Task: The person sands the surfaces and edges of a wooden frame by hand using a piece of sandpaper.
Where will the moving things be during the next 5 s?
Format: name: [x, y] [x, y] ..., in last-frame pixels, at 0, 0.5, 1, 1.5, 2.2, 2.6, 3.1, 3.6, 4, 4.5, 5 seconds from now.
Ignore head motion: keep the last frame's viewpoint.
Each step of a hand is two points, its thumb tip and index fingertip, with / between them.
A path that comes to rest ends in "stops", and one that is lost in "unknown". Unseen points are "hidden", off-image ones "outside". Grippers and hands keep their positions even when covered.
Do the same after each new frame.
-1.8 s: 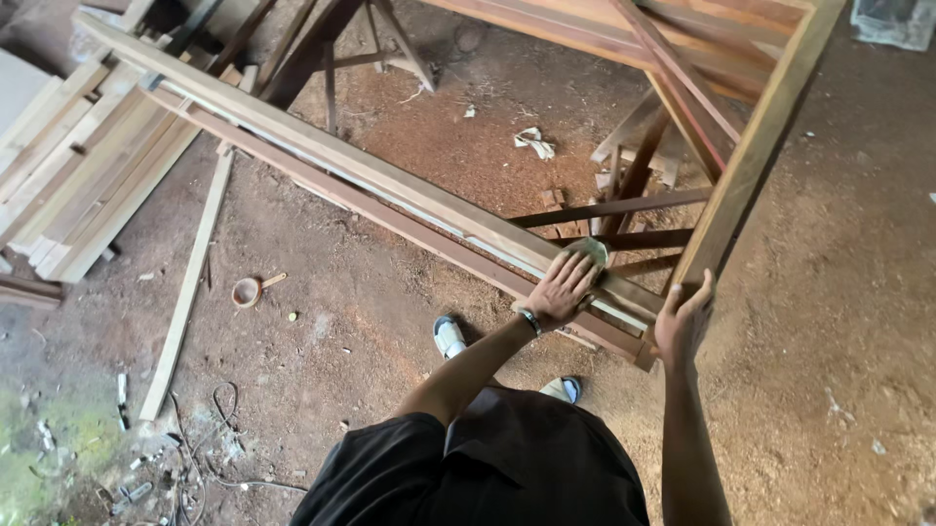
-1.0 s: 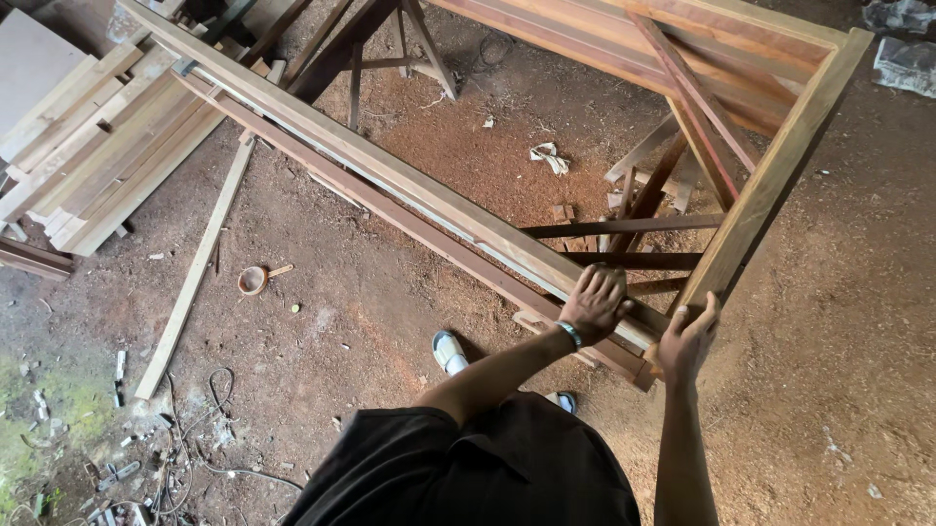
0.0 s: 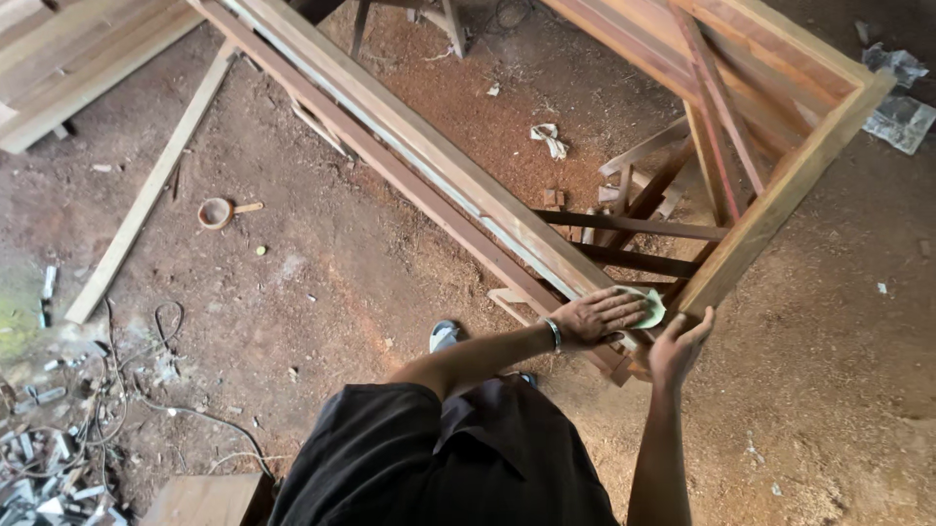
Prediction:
pale green piece of sandpaper: [642, 307] [611, 289] [603, 275] [620, 290] [651, 305] [661, 346] [690, 321] [610, 351] [618, 321] [639, 282] [692, 254]
left hand: [623, 339]/[646, 310] [614, 319]/[622, 292] [602, 309]/[610, 279] [609, 325]/[624, 293] [654, 338]/[660, 303] [651, 380]/[664, 347] [690, 357]/[689, 323] [595, 351]/[594, 352] [615, 390]/[556, 362] [614, 348]/[590, 341] [618, 352]/[601, 344]
right hand: [683, 318]/[714, 308] [676, 323]/[712, 324] [672, 322]/[712, 331] [667, 303]/[700, 298] [673, 455]/[685, 435] [688, 464]/[691, 458] [737, 381]/[752, 363] [610, 359]/[610, 347] [620, 330]/[605, 310] [635, 298]/[633, 268] [691, 268]/[680, 250]

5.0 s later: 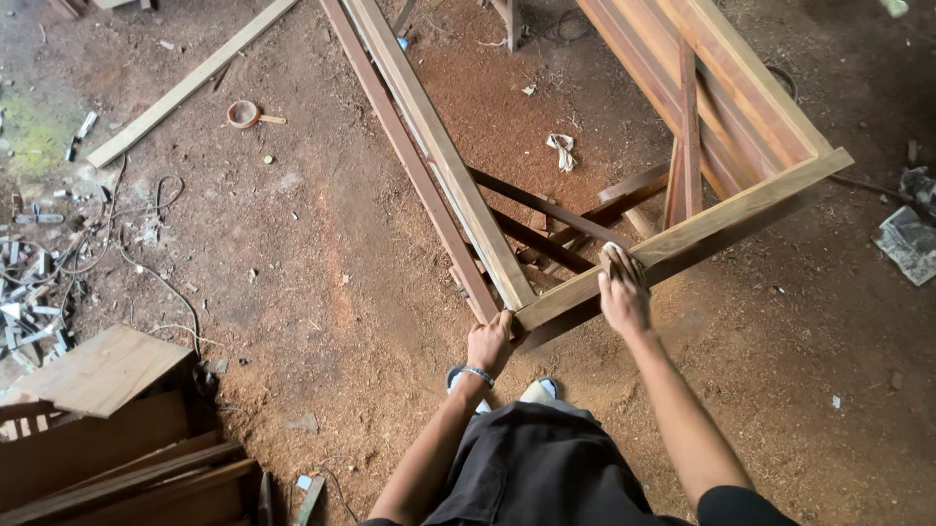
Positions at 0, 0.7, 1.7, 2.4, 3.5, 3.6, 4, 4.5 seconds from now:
pale green piece of sandpaper: [614, 259] [622, 253] [675, 256] [783, 207] [769, 205] [765, 199] [753, 204] [759, 181]
left hand: [522, 331]/[510, 318] [527, 338]/[498, 299] [531, 323]/[503, 297] [551, 333]/[529, 303] [736, 217]/[720, 223] [732, 217]/[716, 230] [738, 222]/[721, 234] [771, 235]/[728, 220]
right hand: [607, 270]/[607, 252] [611, 262]/[611, 248] [657, 269]/[661, 252] [770, 215]/[769, 197] [762, 223]/[749, 208] [760, 213]/[749, 194] [754, 226]/[740, 205] [751, 199]/[738, 176]

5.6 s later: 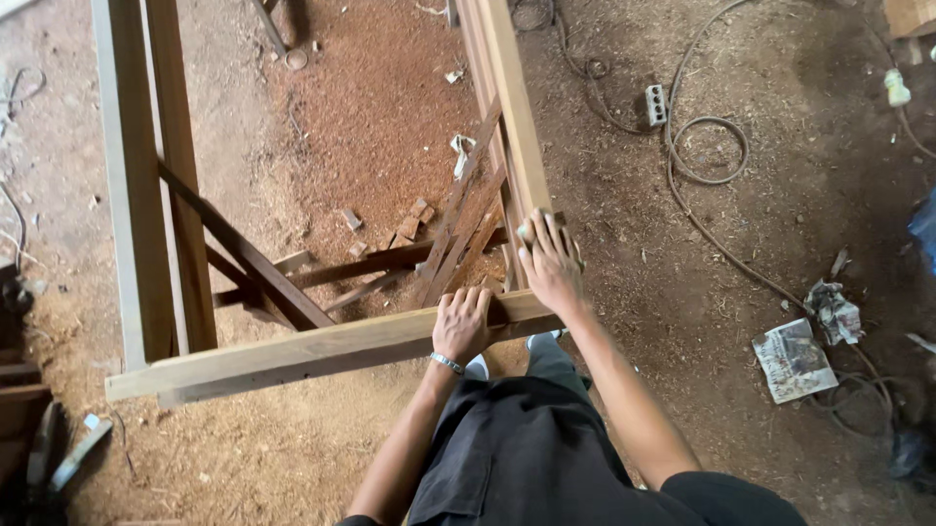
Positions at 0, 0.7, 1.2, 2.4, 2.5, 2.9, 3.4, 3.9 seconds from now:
pale green piece of sandpaper: [543, 235] [546, 217] [548, 257] [542, 285] [547, 289] [552, 269] [550, 280] [542, 274]
right hand: [522, 249]/[529, 217] [525, 233]/[530, 200] [531, 274]/[535, 240] [524, 302]/[529, 268] [531, 310]/[535, 275] [531, 290]/[540, 257] [529, 291]/[539, 260] [524, 289]/[528, 259]

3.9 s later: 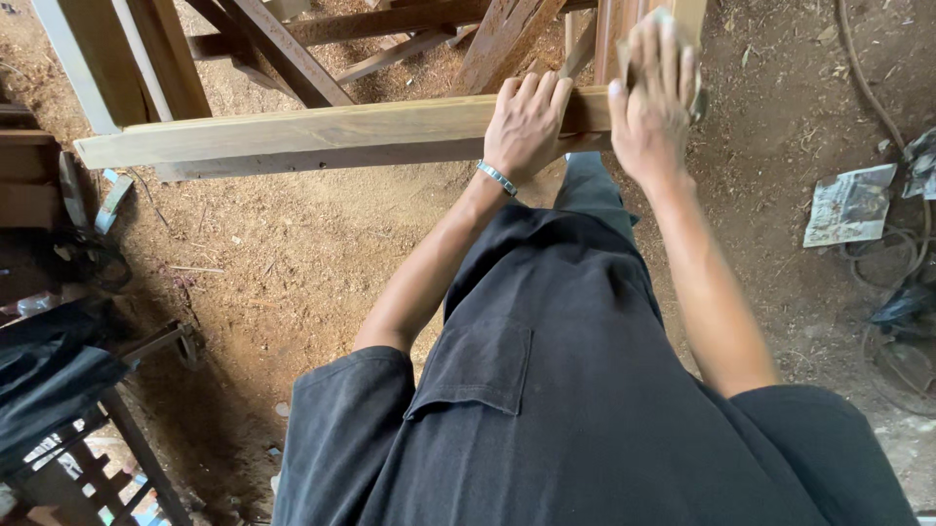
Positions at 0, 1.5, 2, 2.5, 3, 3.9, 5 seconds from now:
pale green piece of sandpaper: [658, 51] [690, 51] [680, 43] [678, 40] [675, 38] [691, 44] [646, 107]
left hand: [598, 135]/[560, 88] [555, 121]/[553, 98] [554, 120]/[550, 96] [575, 130]/[551, 96] [556, 123]/[553, 96] [563, 125]/[555, 105] [563, 158]/[523, 106]
right hand: [623, 77]/[638, 27] [643, 64]/[674, 9] [645, 63]/[668, 8] [634, 64]/[656, 7] [633, 63]/[658, 3] [659, 65]/[678, 12] [623, 130]/[632, 81]

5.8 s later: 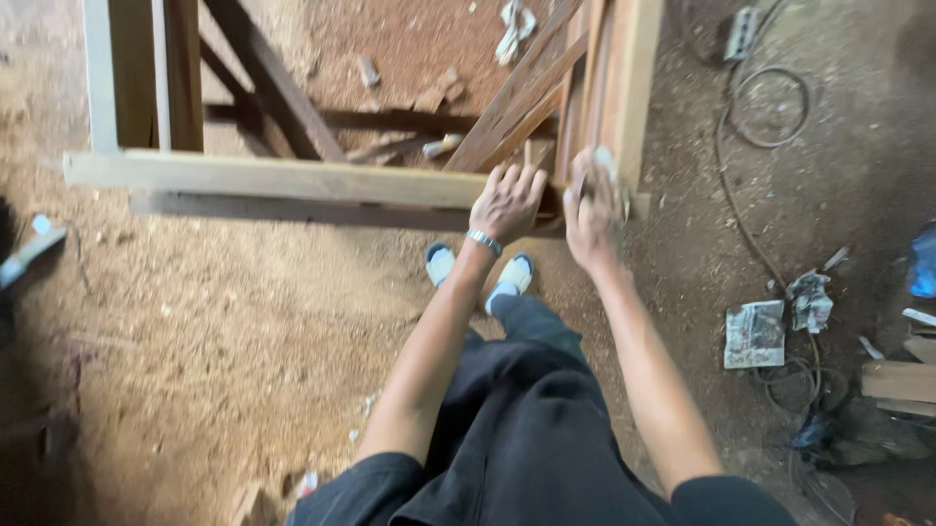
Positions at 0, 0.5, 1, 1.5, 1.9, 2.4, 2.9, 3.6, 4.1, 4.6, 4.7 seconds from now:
pale green piece of sandpaper: [601, 171] [611, 184] [632, 191] [671, 204] [650, 191] [669, 216] [660, 243] [664, 246] [674, 183] [679, 175] [677, 198]
left hand: [554, 207]/[537, 179] [568, 215]/[543, 182] [574, 228]/[551, 190] [584, 230]/[568, 188] [580, 226]/[565, 193] [567, 236]/[571, 205] [508, 250]/[486, 190] [446, 226]/[418, 188] [448, 224]/[415, 181] [494, 228]/[486, 156] [512, 219]/[505, 166]
right hand: [574, 191]/[585, 158] [580, 204]/[585, 164] [606, 206]/[611, 166] [645, 218]/[643, 178] [619, 214]/[621, 173] [642, 239]/[639, 197] [630, 239]/[648, 195] [633, 221]/[664, 195] [629, 178]/[647, 164] [638, 183]/[652, 152] [644, 215]/[657, 170]

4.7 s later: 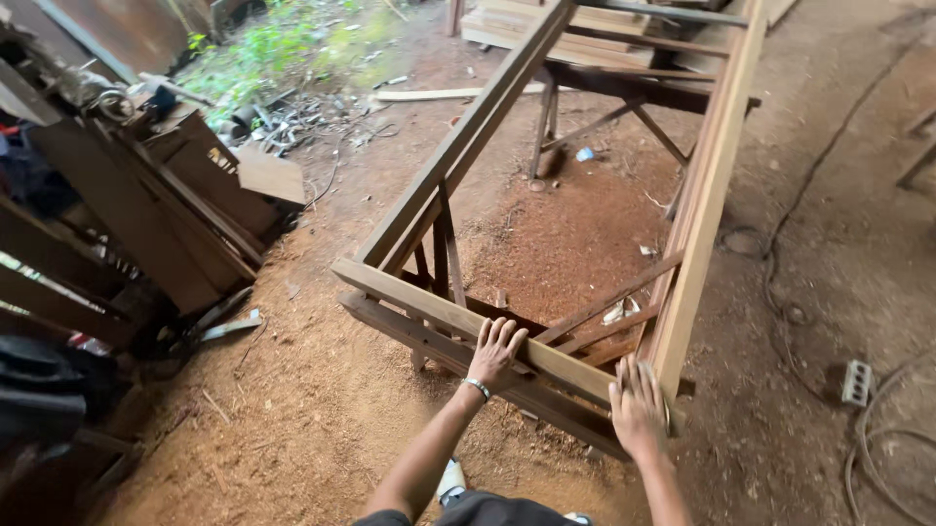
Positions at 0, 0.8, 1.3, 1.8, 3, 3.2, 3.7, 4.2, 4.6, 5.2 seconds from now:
pale green piece of sandpaper: [641, 381] [668, 367] [671, 359] [668, 376] [534, 369] [620, 402] [631, 400] [629, 390] [646, 404] [653, 406]
left hand: [521, 367]/[524, 326] [513, 360]/[523, 325] [520, 366]/[528, 330] [526, 370]/[530, 336] [503, 383]/[511, 343] [505, 378]/[507, 339] [497, 371]/[502, 336] [509, 370]/[509, 336] [504, 371]/[513, 339] [508, 380]/[511, 345]
right hand: [614, 386]/[629, 359] [640, 367]/[655, 343] [643, 362]/[659, 335] [645, 359]/[667, 343] [516, 376]/[526, 357] [603, 390]/[606, 379] [609, 395]/[623, 372] [605, 400]/[611, 370] [629, 413]/[635, 381] [631, 397]/[644, 391]

